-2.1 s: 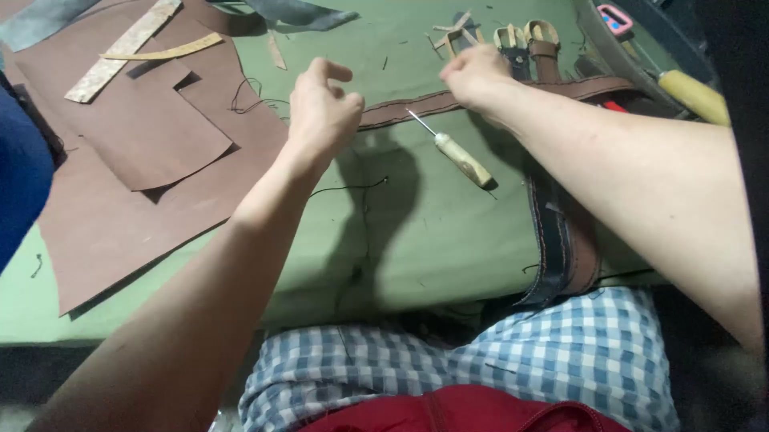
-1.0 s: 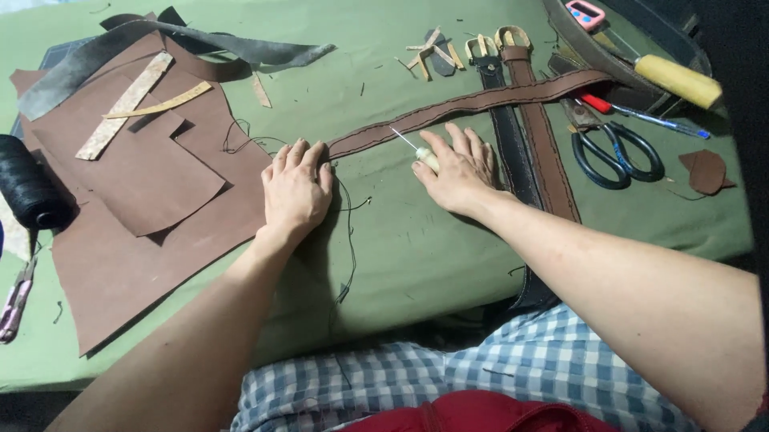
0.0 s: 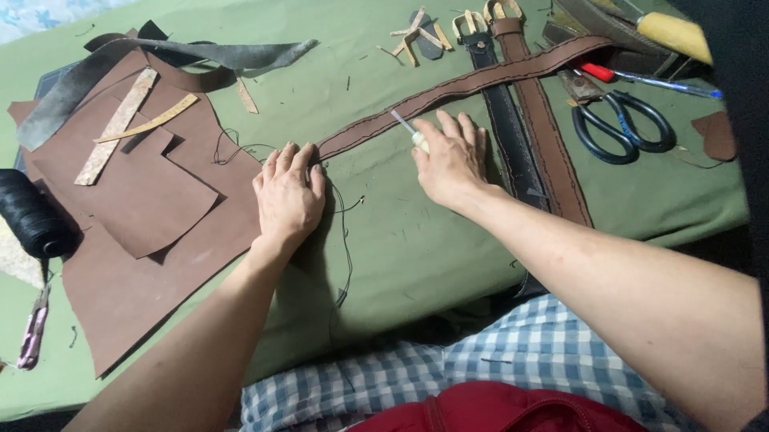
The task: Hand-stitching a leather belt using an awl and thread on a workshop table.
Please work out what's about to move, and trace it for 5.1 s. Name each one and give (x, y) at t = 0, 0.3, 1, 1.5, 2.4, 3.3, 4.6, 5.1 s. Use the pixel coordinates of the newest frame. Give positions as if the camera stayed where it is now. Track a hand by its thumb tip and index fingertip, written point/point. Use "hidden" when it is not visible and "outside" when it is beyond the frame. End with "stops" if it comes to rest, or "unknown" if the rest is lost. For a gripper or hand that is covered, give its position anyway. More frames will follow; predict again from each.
wooden-handled awl: (421, 142) (414, 132) (417, 109) (410, 123) (431, 128) stops
brown stitched leather belt: (454, 89) (454, 89) (454, 89) (454, 89) (437, 95) stops
long black stitching thread: (238, 146) (238, 146) (238, 146) (238, 146) (323, 148) (283, 150) (238, 156) (264, 158)
left hand: (316, 168)/(310, 145) (318, 168)/(310, 146) (317, 168)/(310, 146) (320, 151)/(307, 142) (283, 139)/(281, 154) (233, 158)/(221, 170) (315, 141)/(309, 147) (243, 199)/(206, 215)
right hand: (419, 152)/(413, 127) (413, 144)/(410, 128) (419, 124)/(417, 104) (440, 144)/(415, 123) (343, 129)/(341, 128) (358, 132)/(347, 128) stops

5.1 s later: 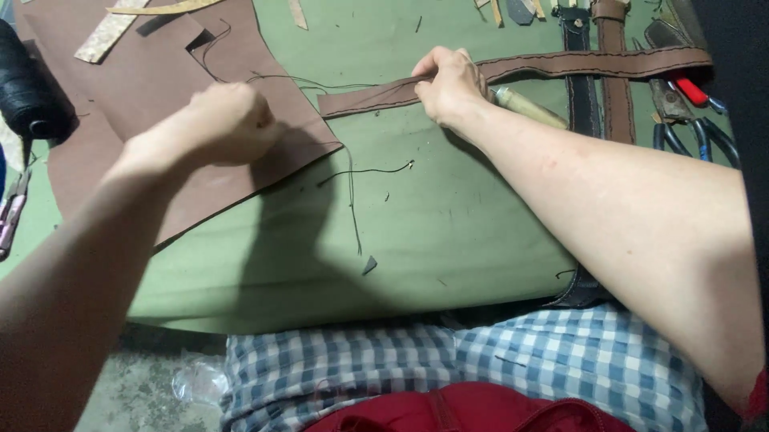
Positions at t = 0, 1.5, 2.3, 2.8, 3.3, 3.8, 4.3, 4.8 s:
wooden-handled awl: (519, 104) (519, 104) (519, 104) (491, 94) (466, 77) (468, 116) (570, 100) (442, 125)
brown stitched leather belt: (511, 67) (522, 68) (522, 65) (523, 70) (528, 65) (521, 66) (506, 69) (515, 68)
long black stitching thread: (312, 86) (399, 77) (370, 136) (428, 145) (428, 145) (434, 148) (483, 107) (461, 169)
left hand: (281, 128)/(237, 136) (389, 81)/(384, 90) (385, 78)/(375, 87) (390, 81)/(373, 88) (396, 92)/(383, 86) (394, 81)/(383, 82) (393, 78)/(381, 82) (384, 80)/(383, 82)
right hand: (423, 86)/(414, 77) (424, 80)/(424, 62) (404, 92)/(399, 100) (469, 80)/(481, 78) (456, 71)/(461, 80) (441, 97)/(441, 102) (527, 115)/(524, 117) (414, 93)/(409, 56)

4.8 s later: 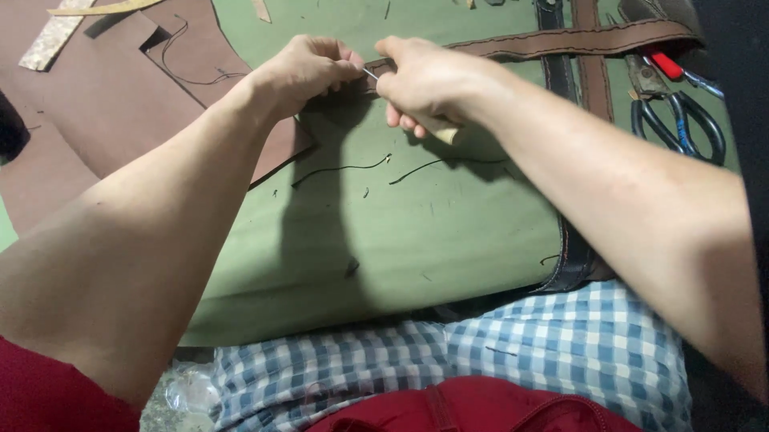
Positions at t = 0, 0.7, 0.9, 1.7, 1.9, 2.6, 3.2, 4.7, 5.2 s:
wooden-handled awl: (421, 115) (416, 123) (414, 121) (412, 123) (407, 119) (409, 122) (411, 116) (415, 130) (412, 125)
brown stitched leather belt: (493, 50) (488, 48) (489, 46) (489, 46) (489, 47) (488, 48) (491, 47) (505, 66) (504, 45)
right hand: (389, 84)/(382, 44) (395, 90)/(391, 52) (391, 88)/(389, 51) (389, 87)/(389, 51) (385, 86)/(386, 51) (393, 90)/(385, 54) (389, 88)/(386, 53) (385, 81)/(377, 77) (381, 83)/(407, 45)

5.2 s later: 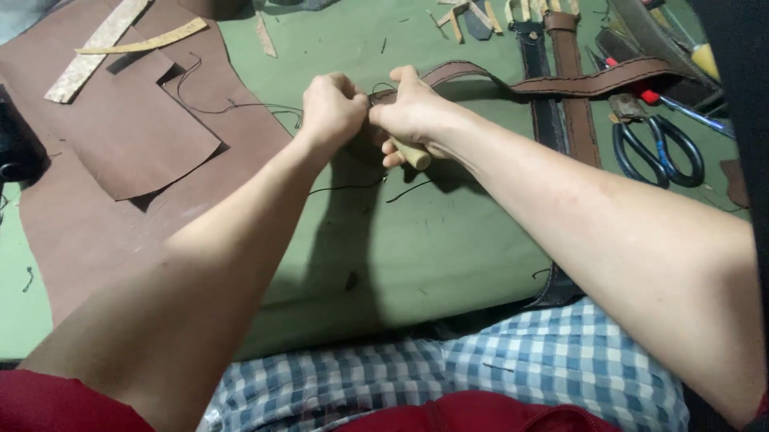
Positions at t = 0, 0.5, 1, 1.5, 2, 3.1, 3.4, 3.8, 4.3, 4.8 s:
wooden-handled awl: (404, 148) (400, 140) (395, 132) (387, 126) (378, 120) (390, 127) (389, 128) (388, 127) (387, 127) (380, 128)
brown stitched leather belt: (487, 76) (493, 86) (490, 86) (495, 88) (472, 92) (488, 93) (488, 90) (486, 92) stops
long black stitching thread: (264, 106) (264, 106) (264, 106) (264, 106) (264, 106) (355, 81) (357, 79) (354, 87) (359, 78) (351, 87)
left hand: (357, 96)/(360, 100) (337, 104)/(347, 116) (357, 76)/(355, 92) (361, 79)/(351, 97) (341, 81)/(352, 95) (353, 80)/(344, 91) (357, 73)/(347, 86) (349, 87)/(334, 93) (372, 75)/(361, 79) (345, 89)/(334, 89)
right hand: (374, 111)/(398, 76) (402, 132)/(388, 77) (379, 106)/(392, 70) (390, 116)/(362, 83) (376, 117)/(375, 71) (390, 132)/(380, 82) (385, 131)/(378, 84) (384, 128)/(378, 86) (384, 130)/(380, 90) (380, 131)/(373, 92)

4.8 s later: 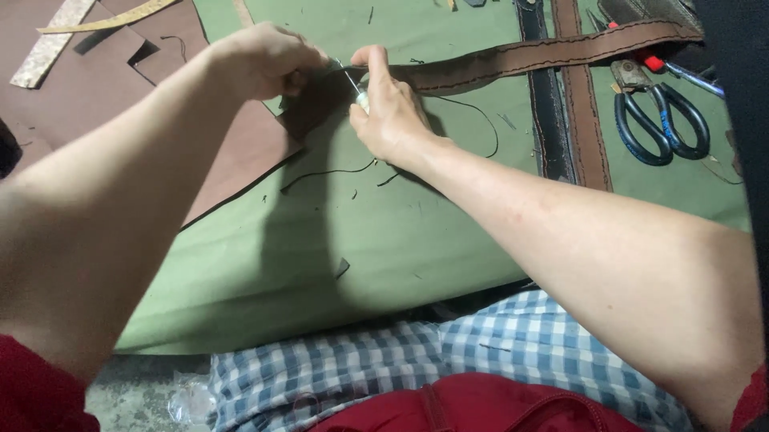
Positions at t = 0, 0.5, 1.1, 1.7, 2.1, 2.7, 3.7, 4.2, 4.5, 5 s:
wooden-handled awl: (367, 106) (365, 104) (375, 100) (372, 100) (372, 98) (376, 103) (386, 104) (393, 93) (384, 108) (379, 110)
brown stitched leather belt: (478, 67) (479, 66) (483, 71) (484, 63) (483, 62) (482, 55) (485, 49) stops
long black stitching thread: (335, 61) (315, 52) (323, 51) (245, 69) (217, 78) stops
left hand: (330, 64)/(318, 65) (291, 51)/(304, 38) (306, 13)/(302, 29) (342, 71)/(338, 73) (340, 69)/(338, 75) (346, 69)/(338, 82) (346, 67)/(343, 73) (347, 66)/(345, 70) (346, 65)/(345, 76) (342, 66)/(347, 78)
right hand: (367, 109)/(357, 66) (368, 110)/(356, 59) (365, 104)/(368, 48) (351, 89)/(372, 41) (361, 88)/(370, 70) (363, 89)/(364, 60) (366, 83)/(355, 62) (361, 72)/(367, 66) (358, 66)/(358, 86) (350, 80)/(357, 96)

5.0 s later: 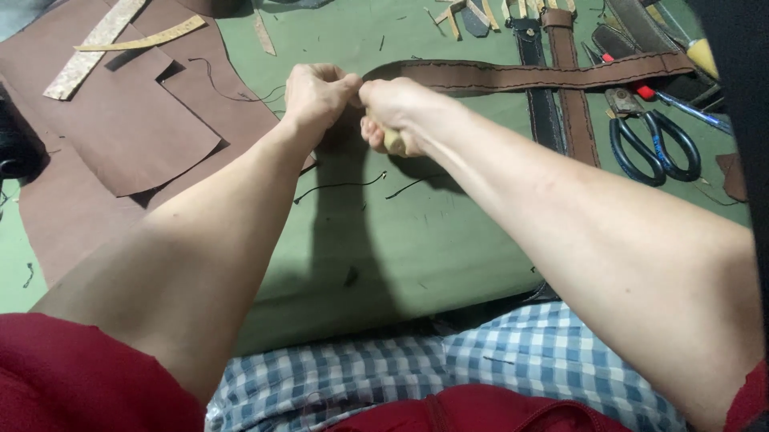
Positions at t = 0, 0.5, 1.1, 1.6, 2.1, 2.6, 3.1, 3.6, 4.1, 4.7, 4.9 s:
wooden-handled awl: (387, 130) (398, 108) (396, 118) (389, 121) (388, 114) (396, 116) (385, 123) (392, 132) (405, 134) hidden hidden
long black stitching thread: (255, 101) (255, 101) (255, 101) (255, 101) (255, 101) (255, 101) (255, 101) (356, 91) (359, 90) (383, 111) (370, 112)
left hand: (354, 88)/(358, 99) (358, 91)/(358, 88) (354, 90)/(357, 81) (350, 80)/(354, 85) (349, 83)/(348, 86) (347, 73)/(338, 92) (350, 72)/(354, 82) (347, 74)/(357, 80) (349, 73)/(350, 86) (350, 78)/(354, 88) (347, 79)/(351, 89)
right hand: (361, 102)/(367, 116) (375, 89)/(381, 83) (368, 91)/(380, 91) (369, 93)/(370, 97) (367, 90)/(373, 96) (376, 85)/(386, 92) (366, 95)/(364, 88) (369, 110)/(370, 98) (378, 115)/(376, 121) (394, 58)/(392, 62) (348, 64)/(362, 74)

